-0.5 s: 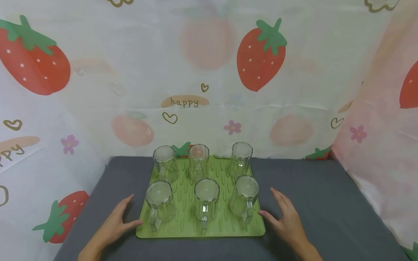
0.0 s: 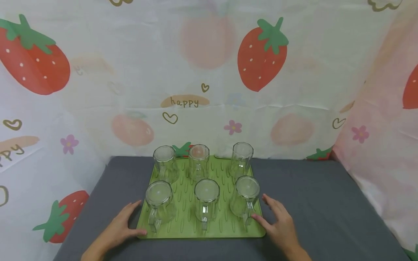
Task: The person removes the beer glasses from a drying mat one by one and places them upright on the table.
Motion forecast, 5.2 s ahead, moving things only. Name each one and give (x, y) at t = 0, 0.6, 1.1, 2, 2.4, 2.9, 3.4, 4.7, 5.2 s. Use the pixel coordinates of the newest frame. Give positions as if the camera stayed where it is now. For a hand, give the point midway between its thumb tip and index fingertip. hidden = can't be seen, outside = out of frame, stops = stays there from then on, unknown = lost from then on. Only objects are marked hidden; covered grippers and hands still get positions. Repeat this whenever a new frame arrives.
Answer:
clear glass beer mug: (244, 198) (244, 198) (244, 198) (245, 197) (246, 197) (245, 195) (245, 194) (264, 172) (265, 163)
right hand: (251, 199) (242, 209) (240, 209) (243, 206) (246, 205) (249, 202) (250, 201) (271, 183) (274, 177)

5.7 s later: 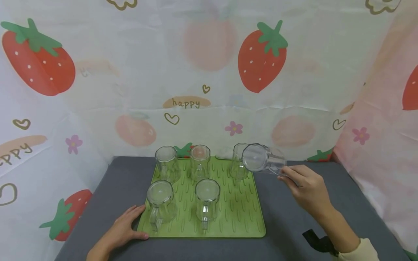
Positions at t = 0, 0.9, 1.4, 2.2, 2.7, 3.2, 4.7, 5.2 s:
clear glass beer mug: (264, 159) (261, 156) (260, 156) (255, 155) (247, 157) (241, 157) (233, 160) (230, 156)
left hand: (150, 214) (150, 216) (145, 211) (145, 162) (183, 144) (211, 141) (225, 152) (220, 148)
right hand: (272, 172) (268, 169) (265, 169) (261, 170) (255, 172) (250, 173) (242, 176) (244, 171)

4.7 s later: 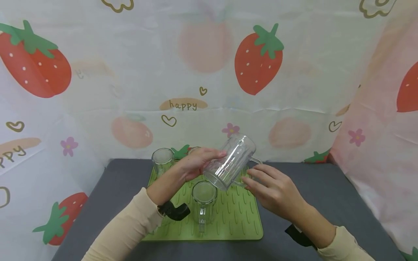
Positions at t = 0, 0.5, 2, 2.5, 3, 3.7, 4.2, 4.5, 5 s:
clear glass beer mug: (231, 162) (227, 158) (221, 165) (223, 168) (224, 170) (226, 168) (233, 163) (239, 158) (249, 151)
left hand: (222, 154) (218, 150) (211, 160) (211, 164) (213, 165) (214, 165) (217, 161) (211, 161) (190, 166)
right hand: (239, 178) (241, 173) (248, 163) (245, 164) (244, 168) (246, 166) (253, 162) (257, 159) (266, 155)

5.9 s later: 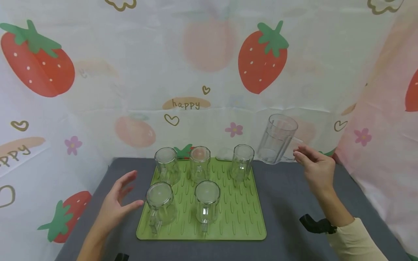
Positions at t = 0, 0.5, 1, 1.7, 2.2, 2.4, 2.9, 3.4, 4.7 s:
clear glass beer mug: (277, 138) (277, 145) (275, 152) (274, 157) stops
left hand: (142, 182) (138, 195) (142, 204) (148, 216) stops
right hand: (287, 147) (285, 153) (281, 159) (277, 164) (275, 166) (274, 167) (275, 169) (274, 171) (232, 191)

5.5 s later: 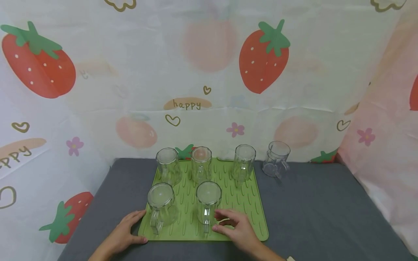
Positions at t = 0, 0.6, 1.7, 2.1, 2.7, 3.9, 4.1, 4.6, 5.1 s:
clear glass beer mug: (208, 203) (208, 203) (210, 204) (211, 204) (212, 203) (217, 201) (219, 199) (224, 194) (229, 188)
right hand: (211, 212) (200, 219) (205, 220) (208, 218) (216, 211) (224, 204) (226, 202) (233, 196) (239, 191)

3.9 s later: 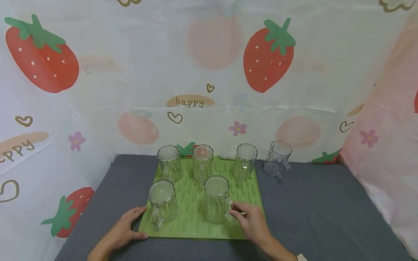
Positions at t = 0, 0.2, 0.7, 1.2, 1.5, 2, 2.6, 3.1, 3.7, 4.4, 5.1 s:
clear glass beer mug: (217, 199) (220, 198) (225, 193) (230, 187) (233, 181) (239, 171) (240, 168) (241, 167) (243, 164) (242, 160) (240, 159)
right hand: (225, 203) (227, 200) (234, 195) (240, 190) (244, 186) (250, 179) (251, 177) (252, 176) (254, 174) stops

